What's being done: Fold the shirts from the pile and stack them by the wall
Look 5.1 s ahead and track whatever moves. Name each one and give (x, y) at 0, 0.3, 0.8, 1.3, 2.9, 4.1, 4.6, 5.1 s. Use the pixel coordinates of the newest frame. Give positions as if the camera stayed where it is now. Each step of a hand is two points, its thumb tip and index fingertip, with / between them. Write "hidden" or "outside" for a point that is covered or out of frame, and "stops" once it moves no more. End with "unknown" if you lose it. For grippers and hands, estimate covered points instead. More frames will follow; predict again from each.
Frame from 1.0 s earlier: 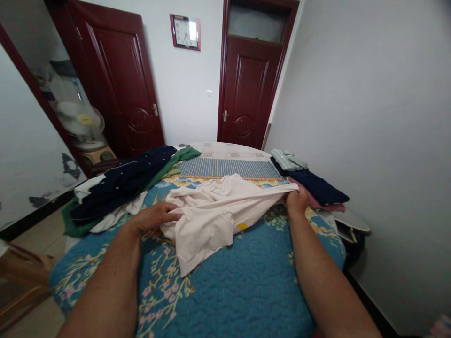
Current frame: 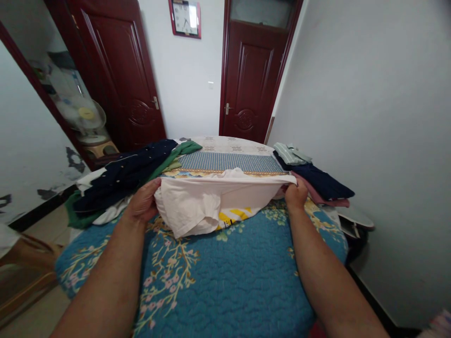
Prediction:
white T-shirt with yellow striped print: (224, 198) (227, 200) (225, 174) (220, 180) (215, 181) (221, 184) (220, 184) (214, 182)
left hand: (166, 180)/(168, 185) (173, 198)/(169, 204) unknown
right hand: (292, 181)/(288, 178) (306, 172)/(294, 168) (300, 133)/(289, 125) (261, 185)/(263, 177) (266, 184)/(271, 175) (271, 181)/(268, 184) (283, 186)/(280, 184) (279, 180)/(279, 180)

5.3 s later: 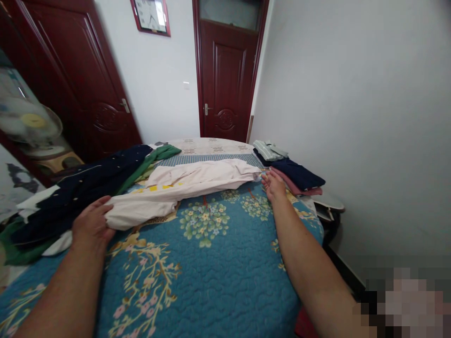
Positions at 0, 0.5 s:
right hand: (265, 174)/(267, 172) (239, 188)/(236, 178)

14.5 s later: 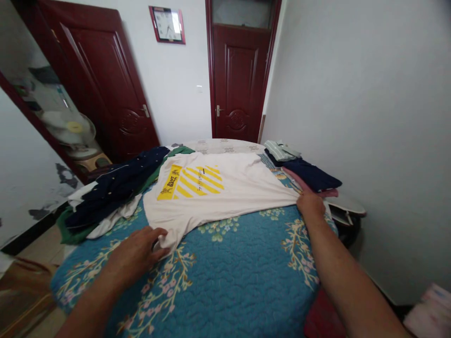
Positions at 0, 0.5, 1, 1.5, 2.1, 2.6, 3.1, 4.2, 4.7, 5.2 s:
left hand: (170, 248)/(168, 238) (152, 230)/(150, 238) (164, 218)/(167, 215) (189, 198)/(188, 191) (190, 202)/(188, 194) (190, 203)/(188, 193) (189, 203)/(188, 194) (191, 203)/(188, 194) (192, 202)/(187, 192) (186, 198)/(176, 191)
right hand: (302, 197)/(303, 193) (305, 196)/(306, 195) (307, 205)/(307, 202) (282, 172)/(281, 170) (270, 170)/(272, 171) (274, 171)/(277, 171) (264, 162)/(264, 163) (245, 171)/(246, 169) (203, 198)/(208, 186) (276, 186)/(281, 180)

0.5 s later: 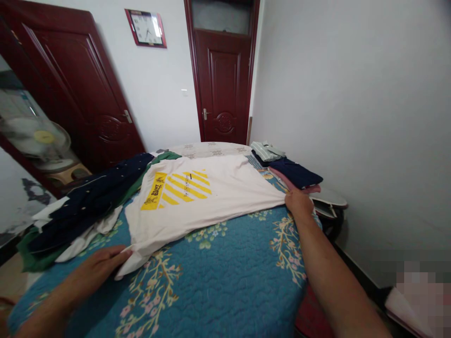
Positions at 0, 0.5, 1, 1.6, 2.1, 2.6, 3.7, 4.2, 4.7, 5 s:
left hand: (132, 245)/(131, 254) (146, 231)/(151, 226) (175, 206)/(174, 198) (176, 210)/(174, 201) (176, 211)/(174, 201) (175, 211)/(174, 202) (177, 211)/(174, 201) (178, 210)/(173, 200) (172, 206)/(161, 199) (172, 206)/(160, 200)
right hand: (290, 194)/(291, 193) (292, 202)/(293, 199) (268, 172)/(267, 170) (258, 171)/(259, 172) (261, 171)/(264, 172) (251, 164)/(252, 165) (232, 173)/(233, 171) (190, 204)/(195, 192) (263, 186)/(268, 180) (258, 185)/(261, 177)

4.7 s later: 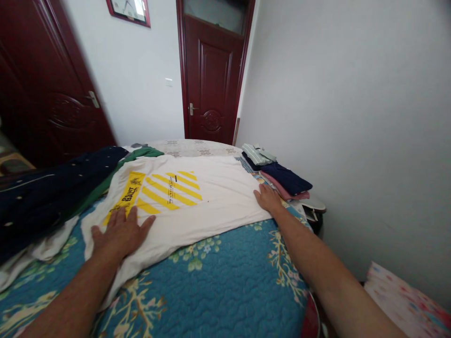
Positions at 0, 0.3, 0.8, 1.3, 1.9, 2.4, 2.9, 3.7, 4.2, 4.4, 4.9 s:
left hand: (151, 216)/(136, 206) (152, 216)/(136, 207) (135, 245)/(137, 228) (112, 286)/(107, 275) (124, 235)/(110, 221) (126, 246)/(132, 223) (102, 252)/(112, 231) (105, 239)/(119, 226) (92, 251)/(101, 250) (103, 248)/(106, 252) (160, 247)/(162, 231)
right hand: (256, 191)/(260, 185) (252, 191)/(255, 182) (254, 203)/(257, 195) (264, 201)/(266, 201) (264, 199)/(264, 197) (231, 227)/(228, 226) (232, 224)/(233, 227) (189, 211)/(189, 209) (187, 225)/(183, 222) (181, 225)/(180, 220) (165, 244)/(153, 252)

